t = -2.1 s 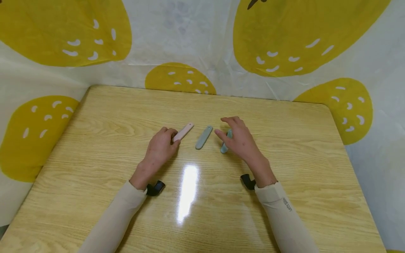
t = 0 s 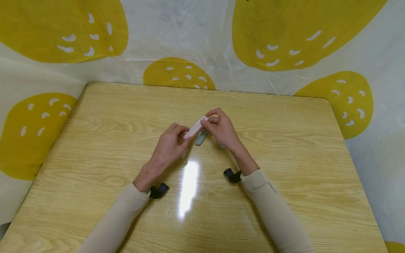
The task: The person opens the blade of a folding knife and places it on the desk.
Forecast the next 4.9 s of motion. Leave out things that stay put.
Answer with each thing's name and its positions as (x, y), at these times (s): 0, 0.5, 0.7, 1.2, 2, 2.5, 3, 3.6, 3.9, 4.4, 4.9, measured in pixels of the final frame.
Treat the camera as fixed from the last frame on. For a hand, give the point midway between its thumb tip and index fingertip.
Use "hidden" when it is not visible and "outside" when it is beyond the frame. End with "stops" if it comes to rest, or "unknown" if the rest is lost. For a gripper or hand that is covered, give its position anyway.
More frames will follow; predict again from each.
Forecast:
pink folding knife: (196, 128) (198, 129) (199, 129) (197, 132) (199, 140) (201, 136) (201, 135) (201, 137) (201, 138) (200, 139) (198, 142)
left hand: (194, 136) (194, 133) (195, 132) (195, 132) (188, 129) (192, 126) (190, 123) (185, 118) (184, 117) (185, 115) (187, 115)
right hand: (207, 119) (208, 118) (208, 118) (208, 120) (206, 129) (206, 122) (206, 123) (202, 127) (200, 129) (199, 131) (197, 133)

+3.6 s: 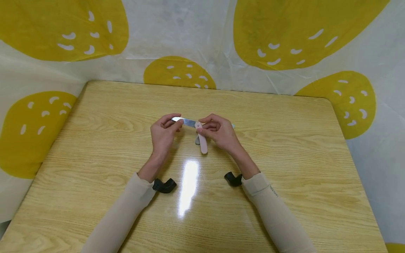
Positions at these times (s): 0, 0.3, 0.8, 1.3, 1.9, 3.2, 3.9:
pink folding knife: (201, 136) (201, 137) (200, 137) (198, 140) (194, 138) (184, 126) (180, 127)
left hand: (186, 118) (184, 116) (185, 114) (188, 114) (190, 114) (185, 133) (180, 134)
right hand: (202, 127) (201, 128) (199, 130) (197, 133) (198, 126) (202, 109) (195, 110)

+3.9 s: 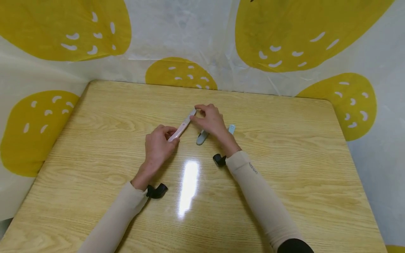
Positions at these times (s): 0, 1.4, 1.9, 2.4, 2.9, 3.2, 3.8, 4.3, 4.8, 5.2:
pink folding knife: (182, 129) (195, 114) stops
gray-green folding knife: (202, 137) (205, 134) (204, 134) (206, 131) (208, 126) (209, 126) (210, 127) (212, 129) (212, 133) (211, 128)
left hand: (181, 135) (203, 139) (204, 141) (204, 138) (205, 130) (205, 130) (204, 131) (202, 130) (196, 126) (195, 120)
right hand: (196, 111) (214, 120) (214, 124) (214, 122) (216, 119) (215, 118) (214, 119) (216, 121) (214, 126) (212, 121)

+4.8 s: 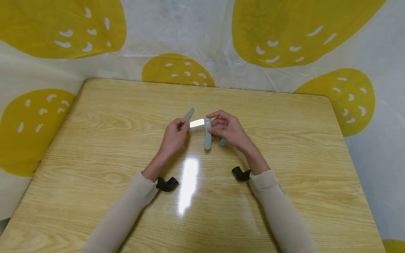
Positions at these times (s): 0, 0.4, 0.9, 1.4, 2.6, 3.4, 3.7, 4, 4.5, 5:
gray-green folding knife: (208, 132) (205, 127) (205, 127) (207, 128) (202, 132) (202, 138) (202, 135) (202, 125) stops
left hand: (193, 124) (192, 118) (193, 116) (195, 117) (191, 114) (196, 114) (196, 115) (198, 122) (201, 132) (199, 136)
right hand: (211, 124) (210, 119) (210, 118) (211, 119) (205, 130) (202, 132) (204, 128) (209, 120) (211, 114) (216, 108)

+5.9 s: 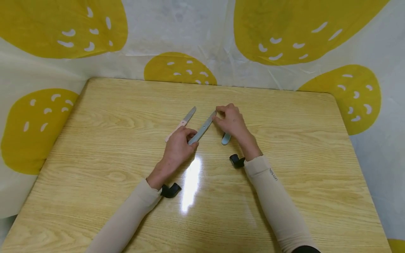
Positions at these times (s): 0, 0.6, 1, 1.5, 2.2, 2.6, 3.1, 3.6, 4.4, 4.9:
gray-green folding knife: (203, 129) (210, 124) stops
light blue folding knife: (227, 138) (227, 138) (228, 135) (228, 135) (229, 133) (230, 129) (228, 132) (228, 134) (231, 132) (232, 129)
left hand: (201, 139) (212, 136) (223, 140) (228, 140) (228, 141) (230, 134) (226, 134) (224, 136) (219, 130) (222, 127)
right hand: (219, 113) (233, 113) (236, 119) (237, 122) (235, 124) (236, 119) (233, 121) (232, 124) (234, 123) (235, 120)

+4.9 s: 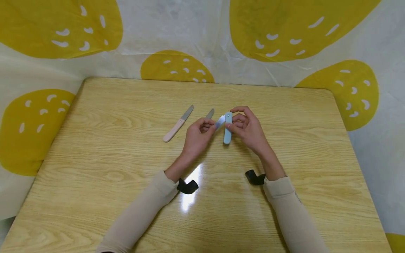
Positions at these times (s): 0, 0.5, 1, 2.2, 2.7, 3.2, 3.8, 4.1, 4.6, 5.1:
light blue folding knife: (228, 128) (229, 128) (229, 130) (227, 128) (228, 128) (228, 131) (226, 134) (226, 134) (225, 139) (224, 139)
left hand: (220, 125) (221, 125) (217, 123) (215, 118) (215, 119) (214, 118) (211, 115) (212, 113) (215, 118) (217, 118)
right hand: (232, 118) (233, 118) (232, 123) (231, 119) (232, 119) (231, 124) (227, 128) (227, 130) (227, 135) (224, 134)

